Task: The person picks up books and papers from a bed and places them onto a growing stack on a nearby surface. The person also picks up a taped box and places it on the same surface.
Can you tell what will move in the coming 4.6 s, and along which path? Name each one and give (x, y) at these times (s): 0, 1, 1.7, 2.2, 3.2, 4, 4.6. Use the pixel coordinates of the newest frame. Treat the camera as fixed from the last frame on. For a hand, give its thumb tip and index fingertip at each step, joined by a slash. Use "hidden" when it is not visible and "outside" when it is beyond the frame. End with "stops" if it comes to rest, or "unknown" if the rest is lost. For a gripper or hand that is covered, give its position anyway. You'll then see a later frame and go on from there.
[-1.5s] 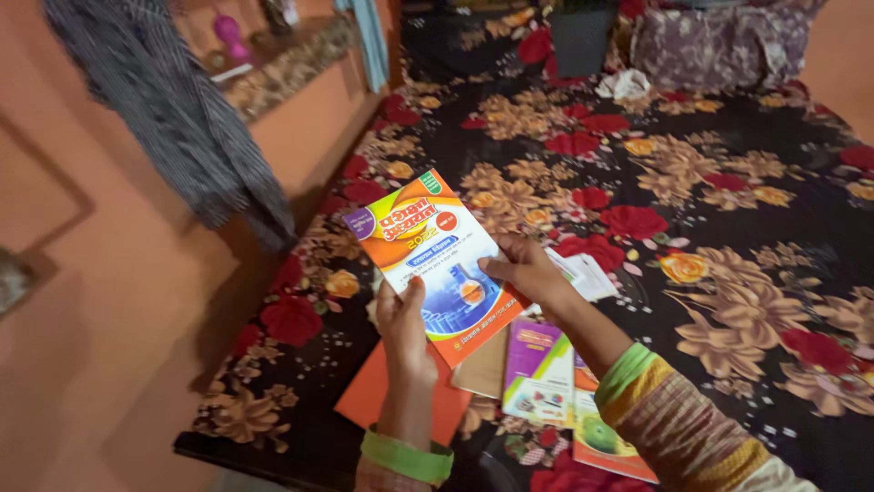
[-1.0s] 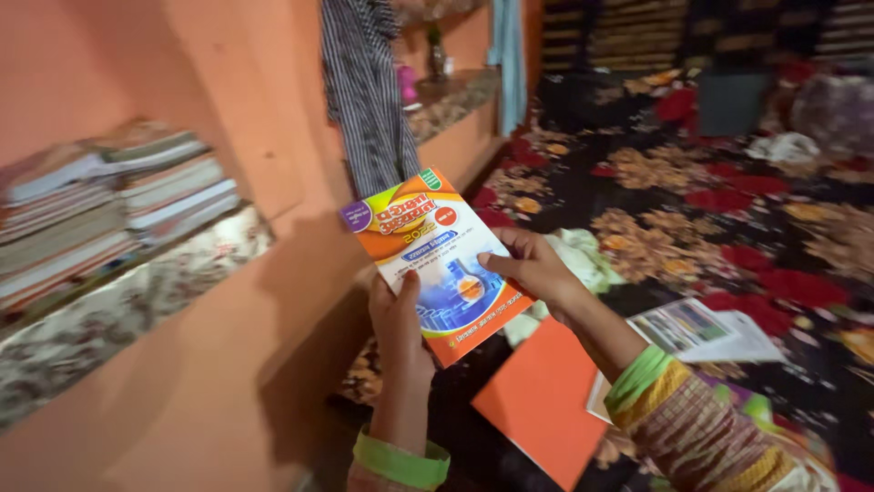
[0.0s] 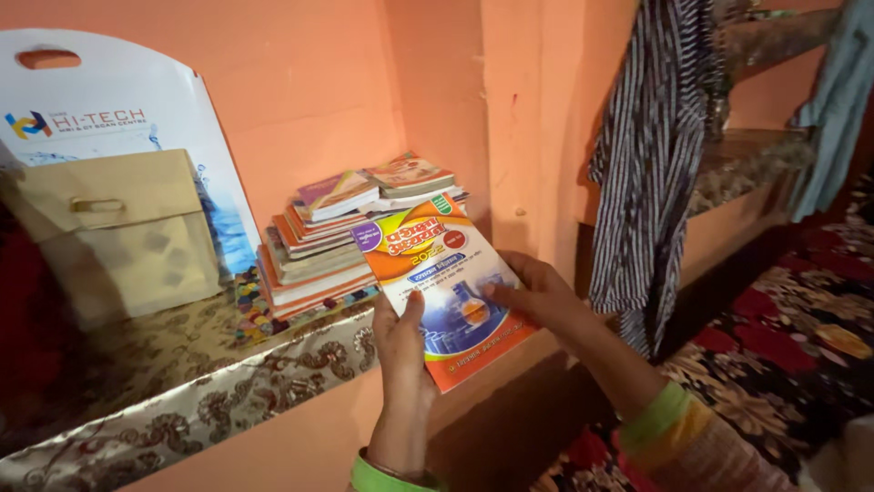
orange book with blue flask picture: (444, 290) (414, 176) (411, 168) stops
left hand: (418, 292)/(411, 271) (377, 167)/(374, 153) (387, 182)/(379, 182) (383, 186)/(375, 172) (382, 187)/(372, 172) (418, 220)/(418, 209) (425, 270)/(427, 263)
right hand: (485, 290)/(477, 263) (445, 179)/(456, 160) (402, 188)/(405, 176) (398, 182)/(401, 174) (406, 172)/(409, 163) (450, 226)/(446, 208) (456, 270)/(449, 251)

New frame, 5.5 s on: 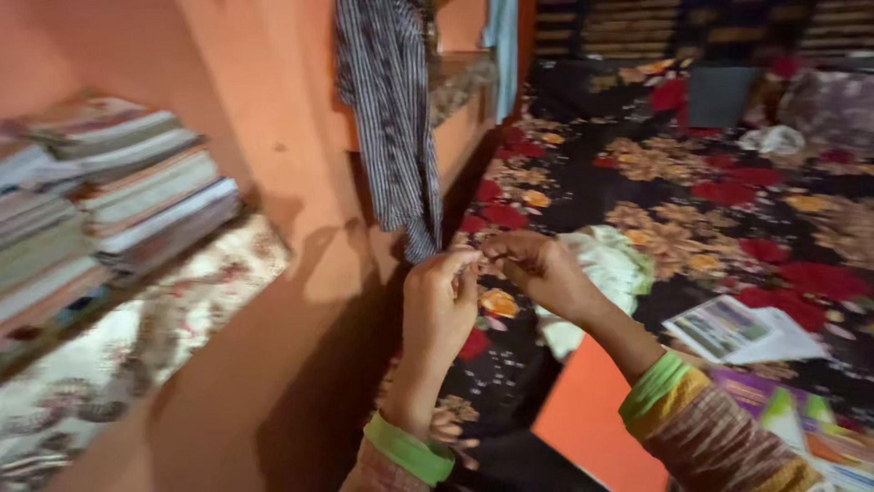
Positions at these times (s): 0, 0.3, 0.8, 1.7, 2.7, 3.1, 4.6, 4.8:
orange book with green atom picture: (840, 458) (840, 458) (840, 458) (840, 458) outside outside (673, 269) (635, 268)
left hand: (471, 266)/(473, 254) (658, 300)/(661, 288) (830, 339)/(836, 328) outside/(872, 376) (822, 491)/(789, 465) outside/(769, 468) (653, 253)/(640, 246) (616, 258)/(595, 248)
right hand: (499, 263)/(480, 249) (681, 284)/(664, 273) outside/(865, 330) outside outside (869, 490)/(861, 477) (712, 230)/(690, 228) (694, 239)/(664, 235)

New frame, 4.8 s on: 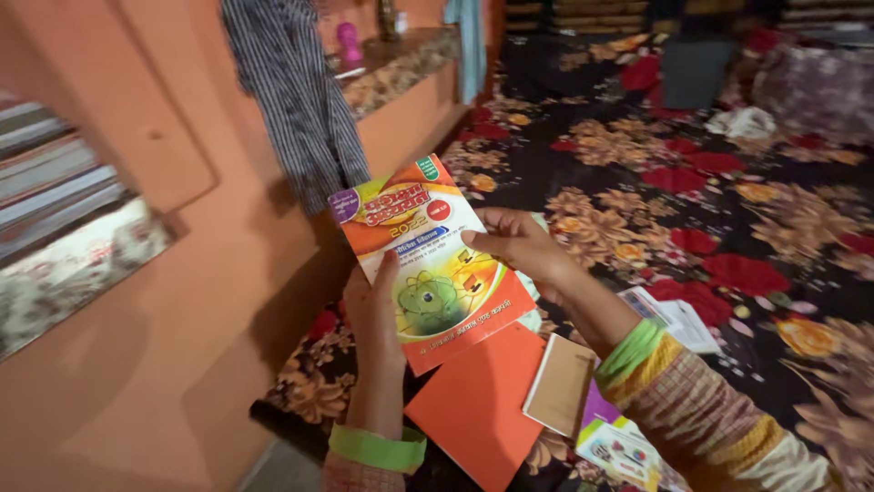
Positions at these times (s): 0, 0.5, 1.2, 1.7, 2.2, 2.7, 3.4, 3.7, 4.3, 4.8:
orange book with green atom picture: (430, 262) (236, 317) outside outside outside outside outside outside outside outside
left hand: (390, 253)/(389, 242) (169, 314)/(193, 291) outside outside outside outside outside outside outside outside
right hand: (465, 237)/(453, 231) (285, 291)/(268, 259) outside outside outside (21, 91)/(29, 68) outside outside outside/(3, 91) (24, 140)/(25, 108)

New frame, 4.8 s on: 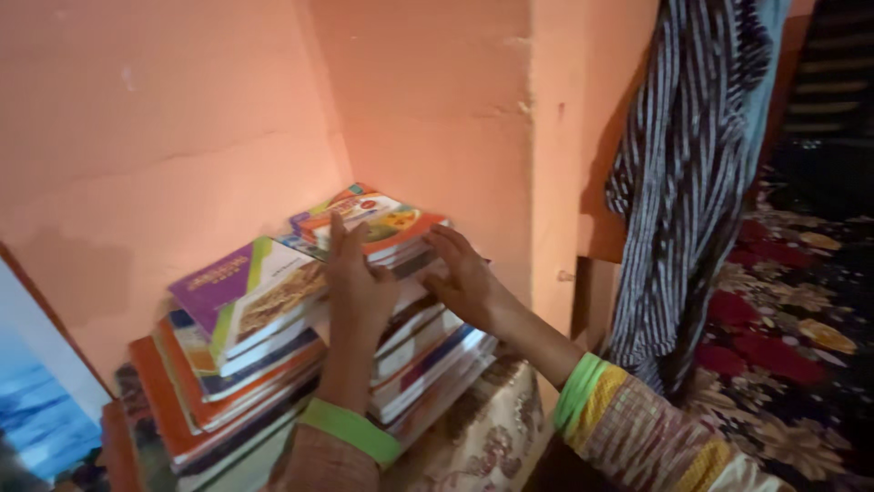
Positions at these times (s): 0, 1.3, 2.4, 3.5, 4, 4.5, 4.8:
orange book with green atom picture: (377, 223) (398, 239) stops
left hand: (372, 261)/(363, 220) outside/(606, 461) unknown
right hand: (428, 282)/(429, 241) (633, 443)/(612, 395) outside unknown

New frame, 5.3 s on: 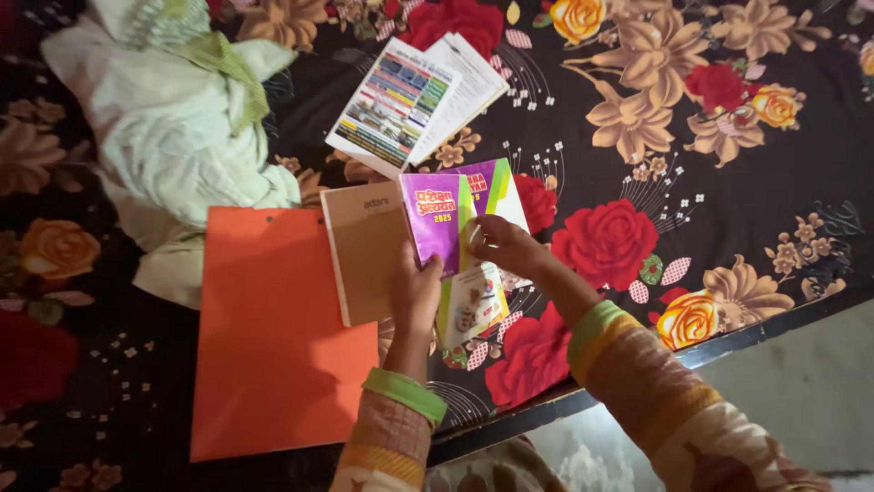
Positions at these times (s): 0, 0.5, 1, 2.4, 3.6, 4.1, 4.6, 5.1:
purple and white 2025 book with Hindi title: (456, 257) (361, 217) (8, 233) hidden hidden hidden hidden hidden
left hand: (436, 255)/(425, 244) (322, 213)/(320, 196) outside unknown
right hand: (474, 250)/(473, 224) (405, 198)/(405, 201) (92, 162)/(133, 143) unknown

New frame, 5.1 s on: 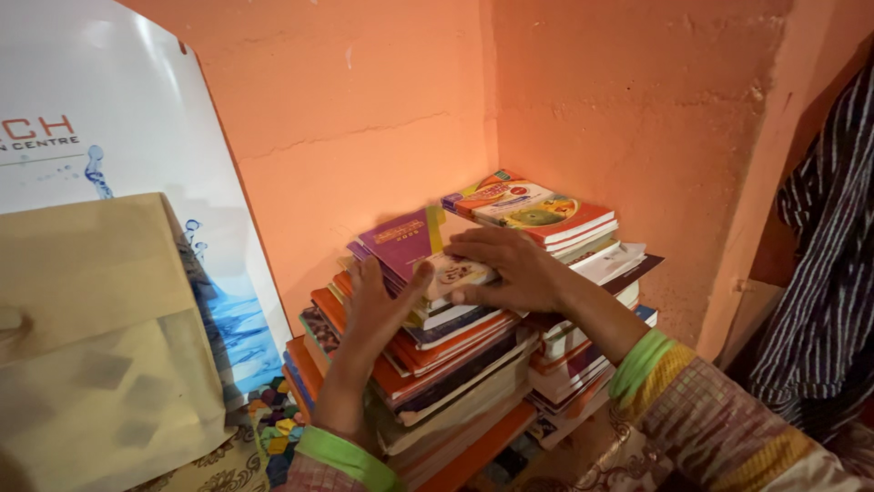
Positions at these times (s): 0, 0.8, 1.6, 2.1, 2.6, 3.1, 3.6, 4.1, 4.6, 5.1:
left hand: (426, 273)/(368, 260) (431, 278)/(384, 252) (452, 316)/(408, 279) (569, 370)/(549, 327) (656, 484)/(650, 433) outside unknown
right hand: (457, 299)/(454, 247) (465, 287)/(452, 253) (499, 300)/(493, 263) (584, 366)/(567, 338) (723, 474)/(687, 424) outside unknown

